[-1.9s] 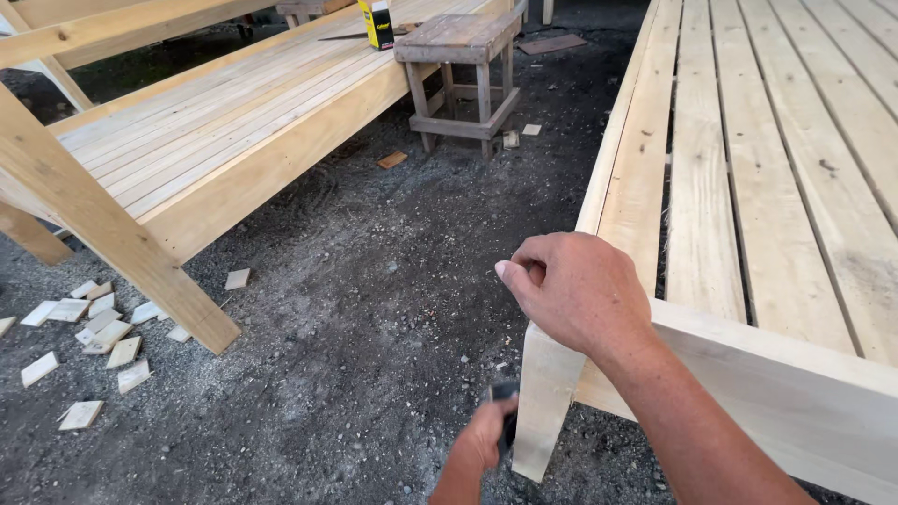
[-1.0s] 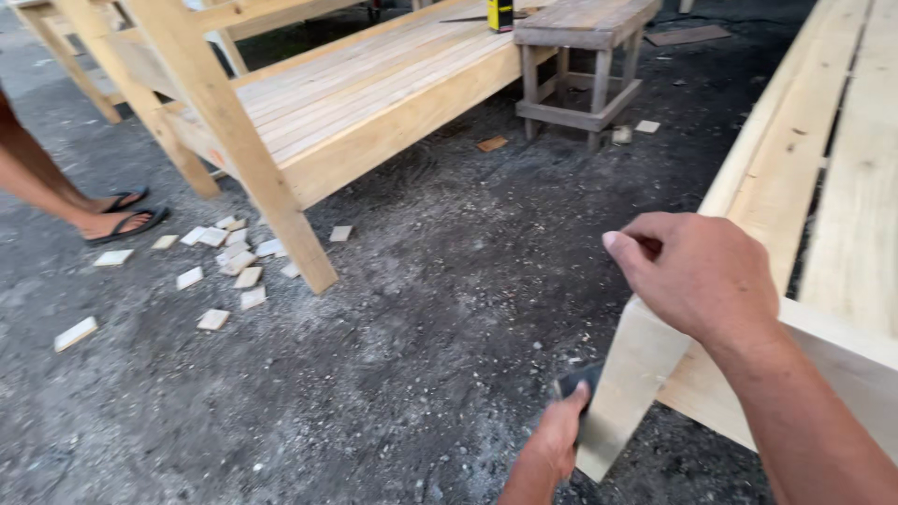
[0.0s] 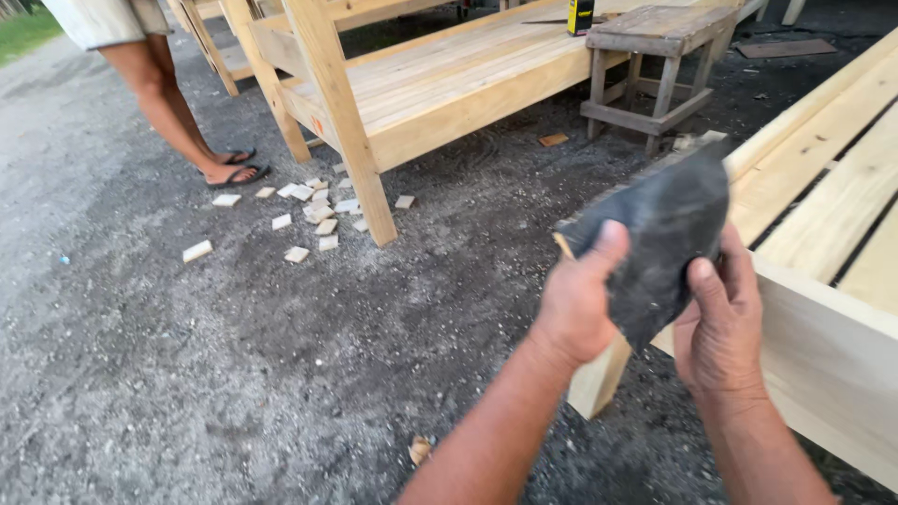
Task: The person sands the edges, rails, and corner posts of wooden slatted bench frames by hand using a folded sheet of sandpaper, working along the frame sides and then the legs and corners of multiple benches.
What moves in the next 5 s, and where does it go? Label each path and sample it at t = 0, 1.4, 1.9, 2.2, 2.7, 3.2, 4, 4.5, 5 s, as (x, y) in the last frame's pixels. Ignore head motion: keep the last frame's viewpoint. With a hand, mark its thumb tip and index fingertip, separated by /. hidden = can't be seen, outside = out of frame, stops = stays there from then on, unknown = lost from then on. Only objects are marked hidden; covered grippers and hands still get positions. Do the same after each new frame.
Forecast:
folded black sandpaper sheet: (657, 238) (635, 401) (647, 408) (634, 413) (635, 420) (666, 384) (636, 380) (650, 387) (630, 412)
left hand: (607, 223)/(647, 215) (693, 284)/(731, 248) (706, 297)/(738, 259) (680, 299)/(734, 278) (667, 302)/(642, 253) stops
right hand: (697, 262)/(706, 214) (621, 368)/(625, 369) (634, 357)/(628, 360) (634, 384)/(628, 383) (639, 394)/(608, 398) (661, 347)/(647, 338) (664, 342)/(643, 341) (650, 366)/(625, 362) (625, 404)/(600, 400)

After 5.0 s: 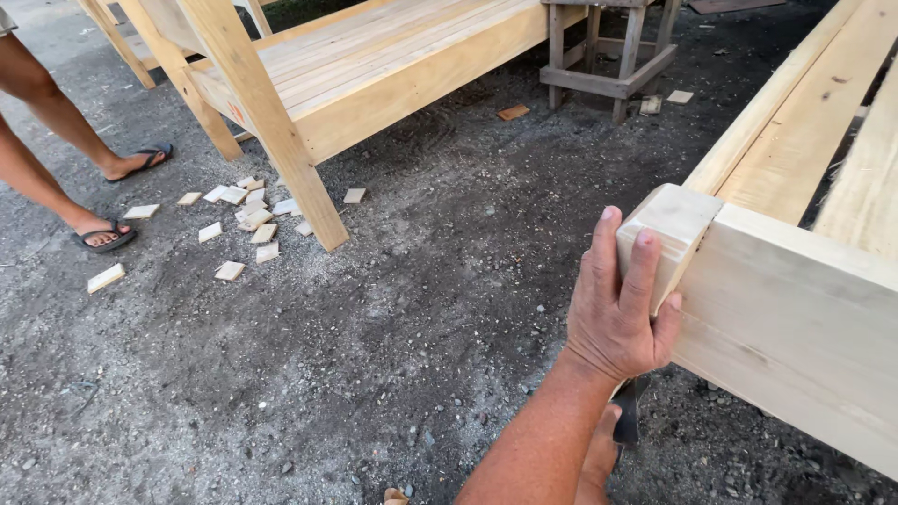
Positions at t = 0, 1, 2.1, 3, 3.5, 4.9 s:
folded black sandpaper sheet: (626, 414) (636, 403) (629, 411) (626, 404) (741, 354) (663, 323)
left hand: (671, 295)/(643, 239) (671, 296)/(641, 240) (671, 297)/(642, 241) (669, 296)/(640, 237) (625, 238)/(639, 211) (618, 202)/(643, 180)
right hand: (620, 407)/(590, 402) (642, 381)/(606, 371) (625, 401)/(594, 400) (615, 381)/(601, 365) (698, 392)/(709, 336) (610, 364)/(635, 317)

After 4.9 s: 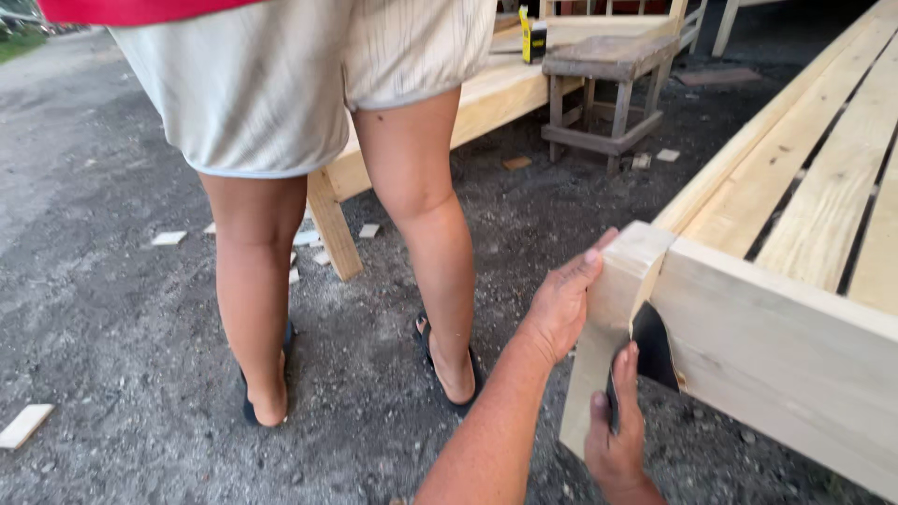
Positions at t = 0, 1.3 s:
folded black sandpaper sheet: (647, 351) (614, 368)
left hand: (603, 242)/(626, 226) (598, 251)/(622, 262)
right hand: (601, 388)/(622, 345) (615, 360)/(625, 320)

